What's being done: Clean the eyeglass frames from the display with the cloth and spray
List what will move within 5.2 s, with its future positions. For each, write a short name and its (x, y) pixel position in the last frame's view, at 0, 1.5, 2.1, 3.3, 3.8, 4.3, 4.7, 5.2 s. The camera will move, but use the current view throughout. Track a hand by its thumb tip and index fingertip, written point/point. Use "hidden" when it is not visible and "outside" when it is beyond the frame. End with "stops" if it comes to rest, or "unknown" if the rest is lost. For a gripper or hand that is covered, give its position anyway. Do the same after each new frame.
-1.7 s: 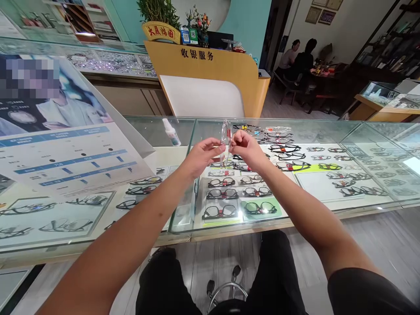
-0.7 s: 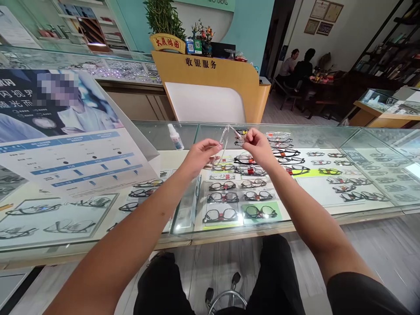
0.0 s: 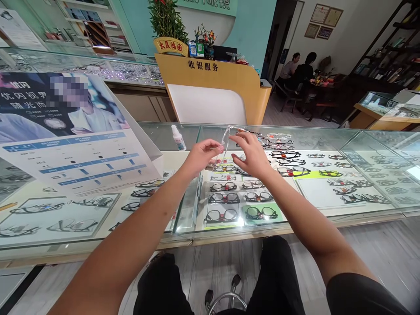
clear-framed eyeglasses: (224, 144) (228, 143) (238, 141) (238, 138) (227, 144) (226, 146) (236, 137) (238, 134)
small white spray bottle: (178, 139) (178, 139) hidden (202, 142) (206, 147) (209, 146) (211, 147) (199, 140)
left hand: (227, 148)/(222, 149) (231, 150)/(226, 150) (195, 139)/(187, 128) (208, 139)/(204, 136) (209, 131)/(213, 146) (210, 134)/(214, 147) (219, 139)/(216, 151) (203, 129)/(206, 139)
right hand: (235, 154)/(227, 139) (223, 158)/(222, 150) (231, 151)/(228, 144) (235, 146)/(229, 144) (228, 154)/(220, 154) (226, 155)/(218, 156) (235, 143)/(226, 140) (237, 141)/(228, 138)

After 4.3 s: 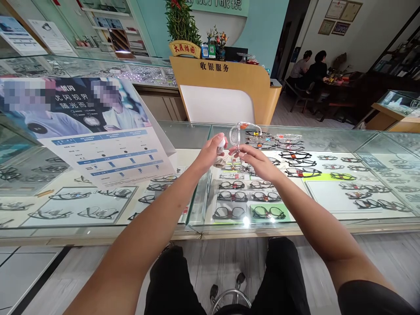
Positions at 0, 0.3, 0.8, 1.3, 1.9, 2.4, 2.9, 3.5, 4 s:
clear-framed eyeglasses: (236, 144) (246, 135) (249, 133) (251, 131) (252, 132) (253, 130) (253, 131) (251, 132) (243, 143)
small white spray bottle: (222, 144) (224, 144) (213, 138) (186, 135) (186, 139) stops
beige cleaning cloth: (225, 159) (225, 159) (225, 159) (225, 159) (225, 159) (227, 157) (221, 149) (226, 144) (227, 135)
left hand: (221, 132)/(225, 145) (229, 137)/(226, 149) (215, 128)/(217, 137) (195, 138)/(188, 136) (198, 138)/(182, 125) (221, 167)/(223, 160) (218, 145)/(218, 142) (223, 150)/(226, 134) (220, 139)/(228, 126)
right hand: (237, 153)/(228, 153) (246, 142)/(237, 139) (248, 140)/(238, 137) (251, 138)/(240, 135) (251, 137)/(241, 136) (251, 137)/(242, 135) (251, 137)/(242, 135) (249, 143)/(241, 141) (246, 156)/(236, 157)

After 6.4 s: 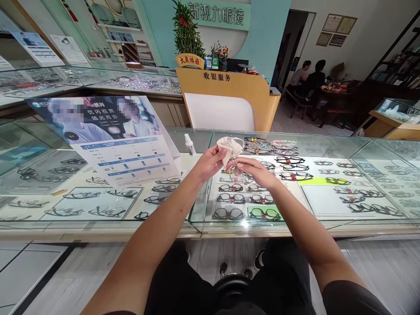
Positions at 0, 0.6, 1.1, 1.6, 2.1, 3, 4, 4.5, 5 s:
clear-framed eyeglasses: (232, 159) (231, 158) (233, 156) (231, 160) (231, 160) (233, 160) (232, 160) (250, 144) (248, 145)
beige cleaning cloth: (230, 150) (228, 151) (230, 150) (226, 152) (227, 152) (228, 151) (226, 152) (237, 163) (239, 164)
left hand: (227, 149)/(229, 150) (233, 154)/(233, 147) (234, 158)/(233, 150) (227, 146)/(228, 154) (233, 151)/(231, 153) (230, 150)/(233, 152) (221, 140)/(230, 147) (235, 154)/(242, 164) (244, 163)/(242, 169)
right hand: (235, 164)/(226, 169) (235, 162)/(233, 173) (236, 161)/(232, 171) (232, 165)/(226, 176) (232, 165)/(227, 176) (234, 159)/(230, 173) (234, 161)/(226, 173) (252, 148)/(241, 154) (249, 148)/(236, 153)

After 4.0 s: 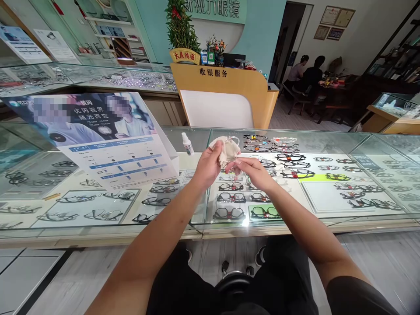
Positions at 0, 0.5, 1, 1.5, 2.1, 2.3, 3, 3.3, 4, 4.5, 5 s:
clear-framed eyeglasses: (232, 159) (251, 143) (248, 143) (248, 143) (246, 145) (245, 144) (245, 144) (244, 144) (259, 139) (247, 148) (241, 154)
beige cleaning cloth: (226, 151) (238, 162) (239, 163) (240, 163) (235, 162) (233, 160) (230, 158) (226, 156) (221, 148) (229, 148) (232, 149)
left hand: (221, 139)/(230, 146) (235, 153)/(242, 163) (245, 163)/(242, 169) (244, 161)/(241, 167) (238, 153)/(241, 162) (242, 157)/(241, 155) (242, 157)/(237, 155) (236, 149)/(234, 158) (222, 144)/(223, 141) (225, 144)/(227, 145) (227, 146)/(229, 145)
right hand: (234, 160)/(227, 172) (254, 147)/(241, 153) (250, 146)/(236, 152) (248, 147)/(236, 152) (245, 149)/(231, 152) (243, 151)/(235, 164) (246, 154)/(233, 149) (242, 155)/(233, 151) (265, 139)/(261, 136) (246, 150)/(245, 151) (239, 156)/(240, 159)

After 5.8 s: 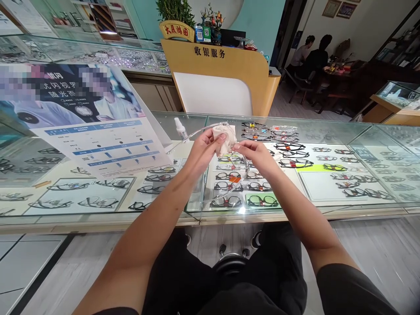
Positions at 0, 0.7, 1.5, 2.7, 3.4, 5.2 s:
clear-framed eyeglasses: (235, 146) (237, 150) (239, 151) (234, 151) (235, 155) (236, 138)
beige cleaning cloth: (225, 138) (227, 143) (227, 146) (222, 140) (223, 141) (234, 155)
left hand: (227, 135)/(226, 134) (231, 144)/(229, 140) (231, 146)/(230, 145) (226, 137)/(228, 137) (230, 147)/(228, 137) (234, 143)/(233, 152)
right hand: (231, 146)/(233, 152) (233, 148)/(235, 157) (234, 147)/(238, 156) (231, 147)/(231, 153) (232, 147)/(233, 153) (240, 137)/(236, 141)

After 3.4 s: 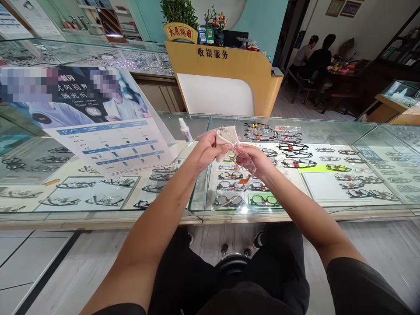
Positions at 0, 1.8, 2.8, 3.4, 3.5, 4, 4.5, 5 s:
clear-framed eyeglasses: (239, 155) (240, 138) (241, 136) (240, 136) (240, 137) (243, 132) (244, 131) (253, 129)
beige cleaning cloth: (227, 141) (238, 154) (239, 154) (240, 154) (240, 155) (240, 152) (241, 151) (232, 149)
left hand: (234, 147)/(232, 137) (238, 142)/(237, 151) (244, 144)/(240, 150) (250, 160)/(243, 146) (250, 155)/(242, 146) (247, 151)/(242, 141) (247, 150)/(244, 141) (236, 137)/(234, 141)
right hand: (236, 146)/(237, 153) (244, 136)/(240, 141) (244, 136)/(240, 140) (244, 135)/(241, 140) (244, 136)/(240, 140) (243, 135)/(242, 138) (246, 134)/(242, 138) (255, 127)/(252, 133)

